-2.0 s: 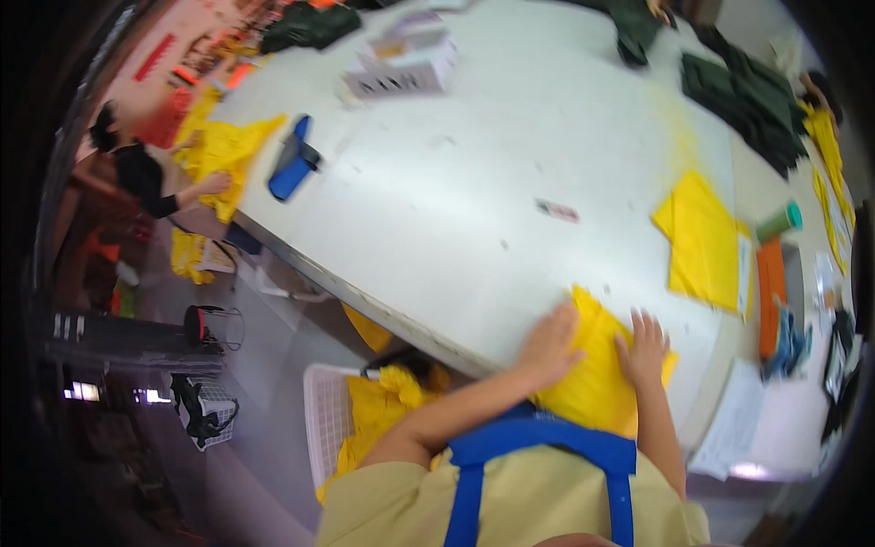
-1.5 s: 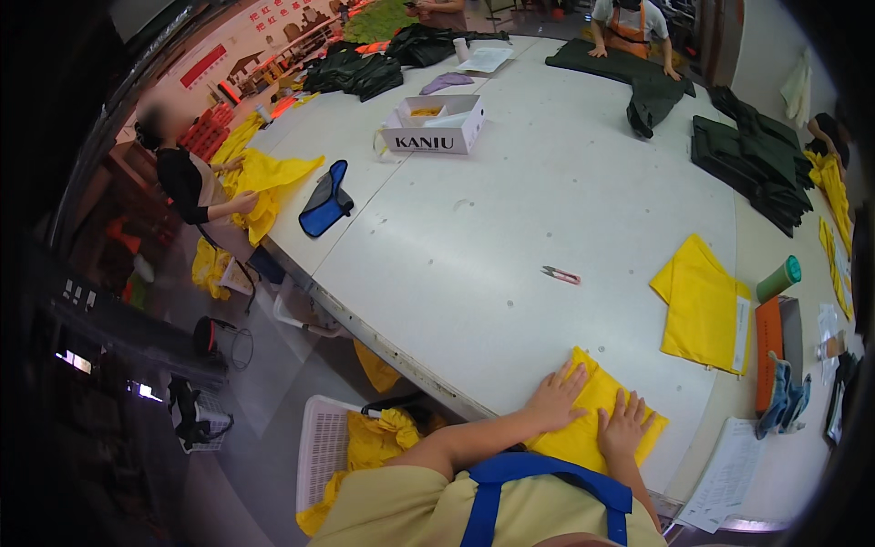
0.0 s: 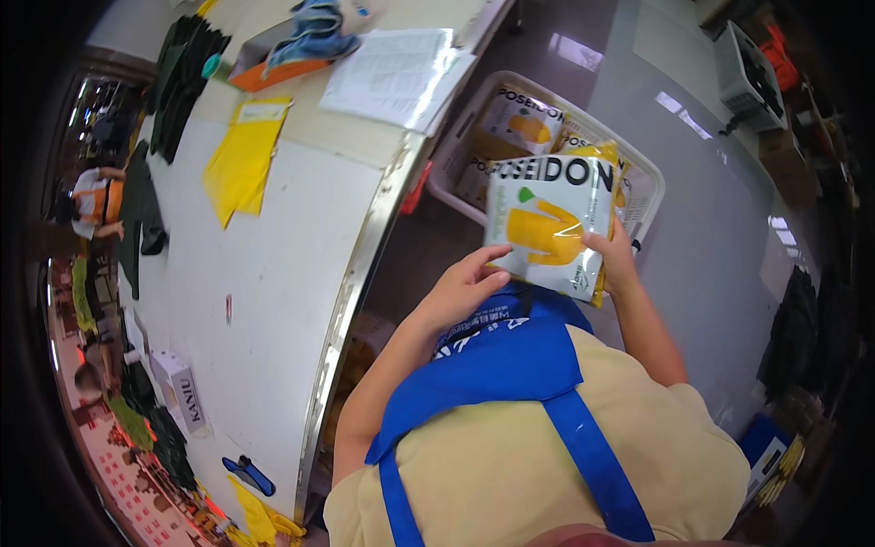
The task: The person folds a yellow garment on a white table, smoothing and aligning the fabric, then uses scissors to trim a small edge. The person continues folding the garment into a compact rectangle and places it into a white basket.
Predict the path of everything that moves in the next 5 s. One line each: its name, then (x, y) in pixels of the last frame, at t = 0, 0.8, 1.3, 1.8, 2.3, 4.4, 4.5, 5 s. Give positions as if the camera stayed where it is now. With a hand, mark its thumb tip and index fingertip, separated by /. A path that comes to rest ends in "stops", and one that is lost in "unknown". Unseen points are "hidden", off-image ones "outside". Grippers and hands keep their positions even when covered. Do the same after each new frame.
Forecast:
packaged folded yellow garment: (554, 226) (553, 195) hidden hidden hidden hidden hidden hidden
yellow hooded raincoat: hidden hidden (433, 497) (433, 497) (433, 497) outside (268, 518) (89, 376)
small red thread scissors: (228, 308) (228, 308) (228, 308) (228, 308) (247, 283) hidden hidden hidden
left hand: (504, 277)/(507, 248) (459, 328)/(452, 318) (434, 373)/(426, 369) (431, 398)/(428, 397) (487, 367)/(491, 370) (389, 493)/(384, 497) (321, 497)/(314, 494) (101, 352)/(92, 345)
right hand: (586, 234)/(592, 204) (577, 223)/(581, 213) (443, 273)/(432, 259) (320, 305)/(307, 301) (255, 268)/(247, 261) outside unknown

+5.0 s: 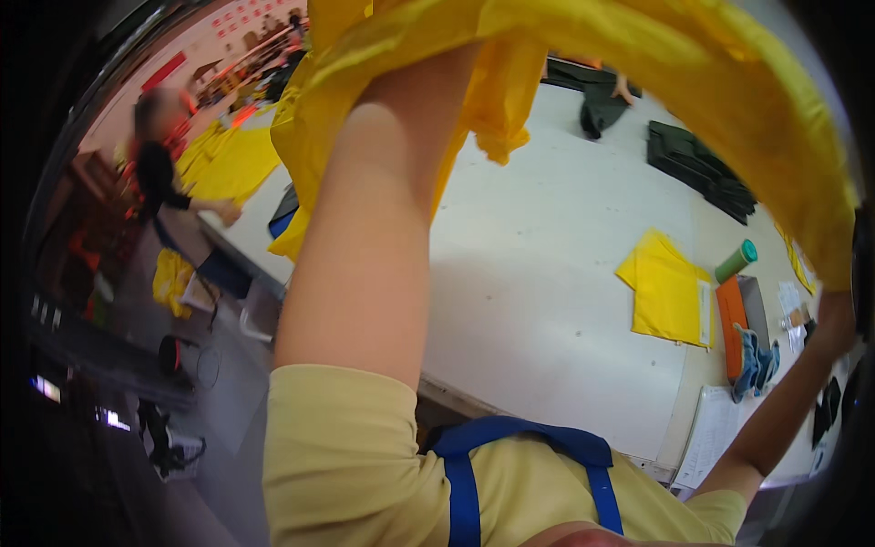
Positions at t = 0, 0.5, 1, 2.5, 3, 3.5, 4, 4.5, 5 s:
yellow hooded raincoat: (547, 48) (555, 216) (534, 209) (539, 297) (536, 298) (554, 309) (562, 321) (565, 327) (558, 319)
small red thread scissors: hidden (569, 364) hidden (560, 360) (628, 346) (641, 374) (643, 361) (546, 322) (542, 328)
left hand: (524, 56)/(522, 35) (488, 313)/(485, 289) (499, 334)/(509, 326) (524, 347)/(544, 341) (488, 371)/(505, 367) (509, 407)/(510, 408) (500, 333)/(494, 328) (508, 350)/(505, 347) (498, 334)/(500, 330)

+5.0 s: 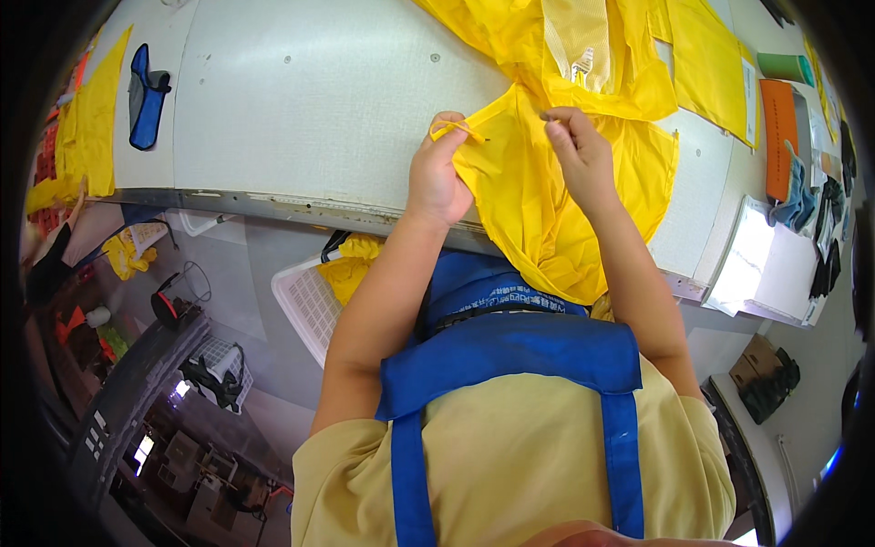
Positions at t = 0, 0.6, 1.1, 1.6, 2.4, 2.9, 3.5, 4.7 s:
yellow hooded raincoat: (574, 96) (577, 86) (565, 89) (568, 82) (571, 90) (559, 87) (564, 76) (574, 114)
small red thread scissors: (550, 119) (525, 111) (519, 127) (512, 113) (516, 164) (704, 192) (700, 183) (732, 208)
left hand: (463, 131)/(465, 120) (458, 126)/(468, 115) (475, 149)/(475, 136) (497, 169)/(490, 136) (498, 164)/(491, 158) (421, 154)/(408, 139) (623, 194)/(636, 153) (526, 241)/(536, 230)
right hand: (547, 123)/(547, 115) (527, 124)/(529, 101) (524, 145)/(528, 120) (498, 125)/(496, 117) (525, 181)/(531, 153) (694, 193)/(700, 192) (657, 166)/(660, 160) (671, 183)/(667, 176)

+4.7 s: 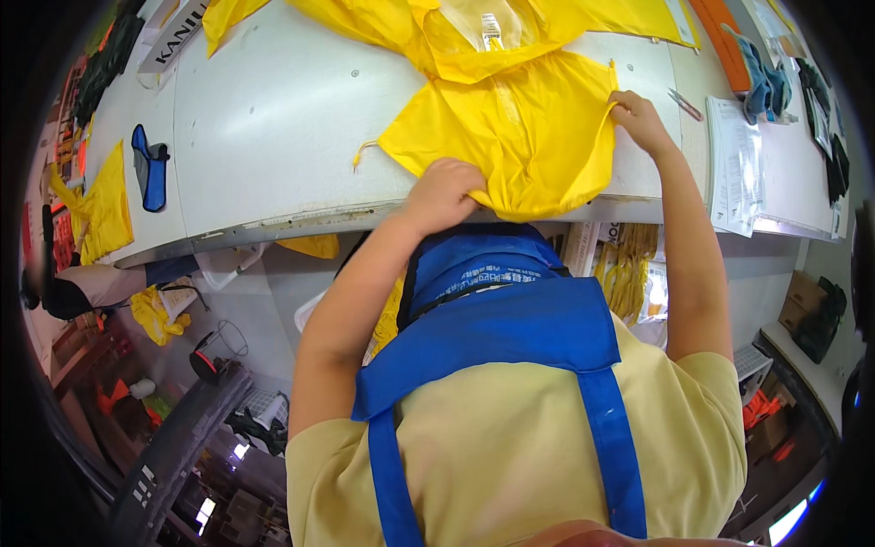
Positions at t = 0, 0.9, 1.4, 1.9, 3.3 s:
yellow hooded raincoat: (485, 75) (477, 76) (469, 86) (465, 86) (443, 47)
left hand: (477, 202)/(484, 189) (403, 152)/(395, 159) (394, 165)/(384, 165) (511, 238)/(518, 218) (492, 164)/(498, 119)
right hand: (613, 107)/(610, 104) (583, 215)/(580, 205) (594, 127)/(594, 122) (565, 119)/(575, 96) (532, 142)/(528, 104)

